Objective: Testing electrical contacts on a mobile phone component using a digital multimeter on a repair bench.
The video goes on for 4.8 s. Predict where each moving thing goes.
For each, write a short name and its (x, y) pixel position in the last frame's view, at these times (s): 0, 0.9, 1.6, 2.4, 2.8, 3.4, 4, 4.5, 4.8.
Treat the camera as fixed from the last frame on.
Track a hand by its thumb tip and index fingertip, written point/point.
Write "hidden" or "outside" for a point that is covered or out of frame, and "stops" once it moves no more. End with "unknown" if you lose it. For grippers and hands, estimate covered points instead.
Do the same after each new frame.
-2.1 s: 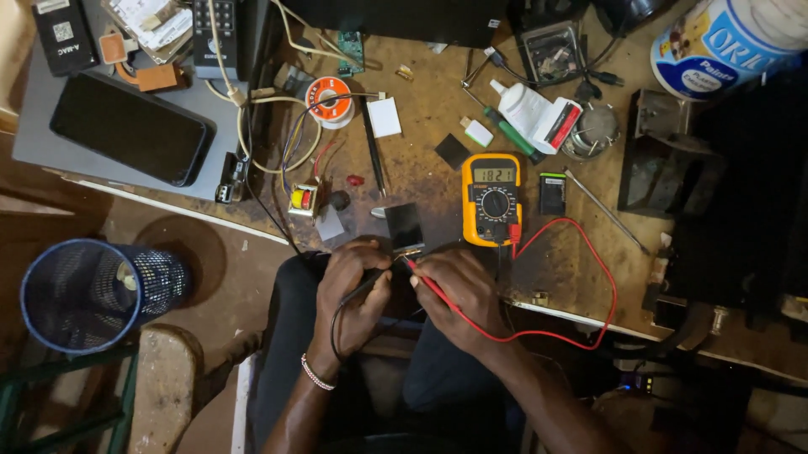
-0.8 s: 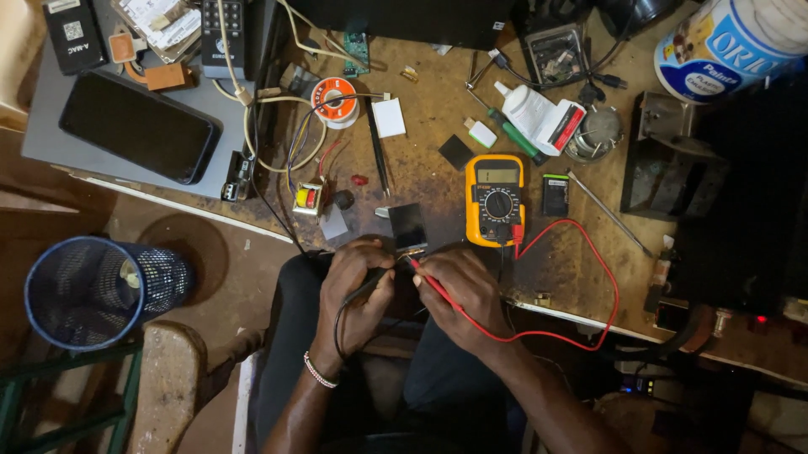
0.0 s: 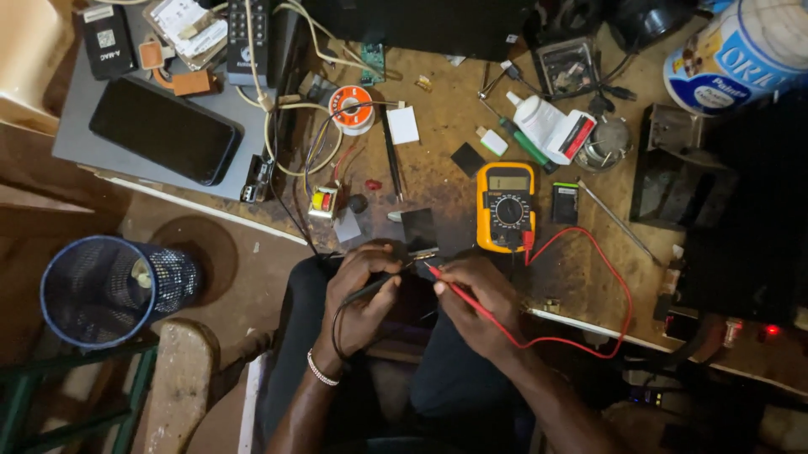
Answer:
red multimeter probe: (457, 290) (531, 312) (545, 245) (461, 296) (458, 283) (455, 281) (451, 277) stops
black multimeter probe: (370, 288) (372, 287) (412, 234) (362, 273) (366, 269) (359, 270) (363, 287) stops
left hand: (397, 273)/(400, 265) (396, 279)/(396, 273) (467, 195)/(478, 231) (393, 264)/(381, 258) (401, 266)/(390, 260) (399, 261)/(393, 258) (406, 265)/(403, 259) stops
right hand: (439, 282)/(441, 276) (511, 293)/(501, 267) (517, 226)/(520, 207) (442, 290)/(451, 273) (441, 273)/(448, 264) (437, 274)/(437, 272) (434, 269)/(433, 264) stops

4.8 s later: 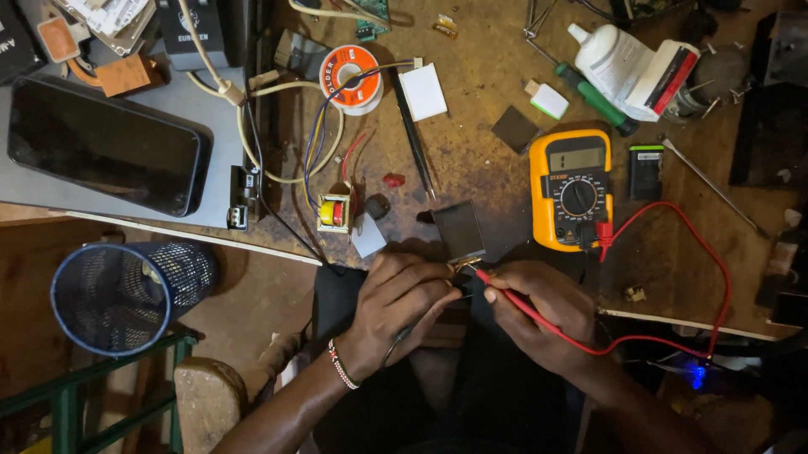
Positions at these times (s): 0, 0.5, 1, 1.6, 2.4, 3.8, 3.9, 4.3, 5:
left hand: (461, 292)/(452, 288) (460, 293)/(453, 286) (460, 292)/(452, 288) (461, 293)/(455, 289) (458, 293)/(452, 294) (459, 317)/(445, 310) (442, 414)/(435, 401) (460, 368)/(478, 364) (454, 296)/(459, 292)

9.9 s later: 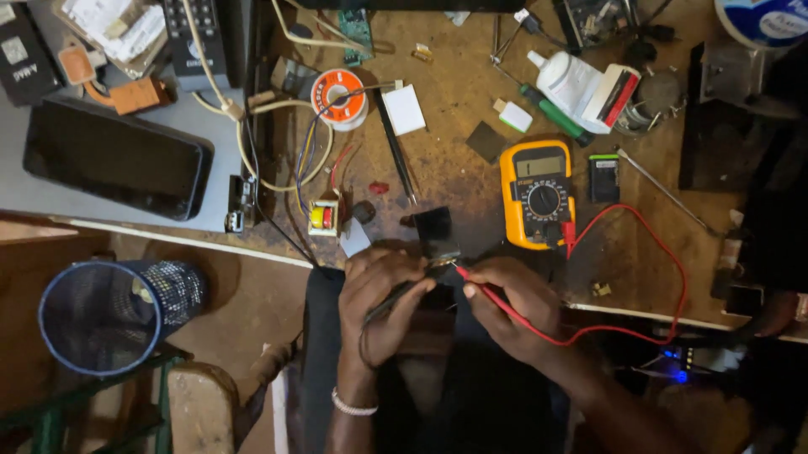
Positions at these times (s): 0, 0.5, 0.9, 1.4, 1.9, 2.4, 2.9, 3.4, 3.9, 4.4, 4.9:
black multimeter probe: (393, 296) (381, 296) (380, 305) (392, 315) (393, 313) (391, 308) (391, 304) (392, 306) (389, 306) (394, 309) (387, 311)
left hand: (436, 277)/(427, 272) (425, 288)/(415, 281) (423, 288)/(415, 286) (430, 292)/(416, 292) (436, 298)/(424, 292) (433, 294)/(420, 288) (435, 289)/(422, 280) (436, 290)/(424, 283) stops

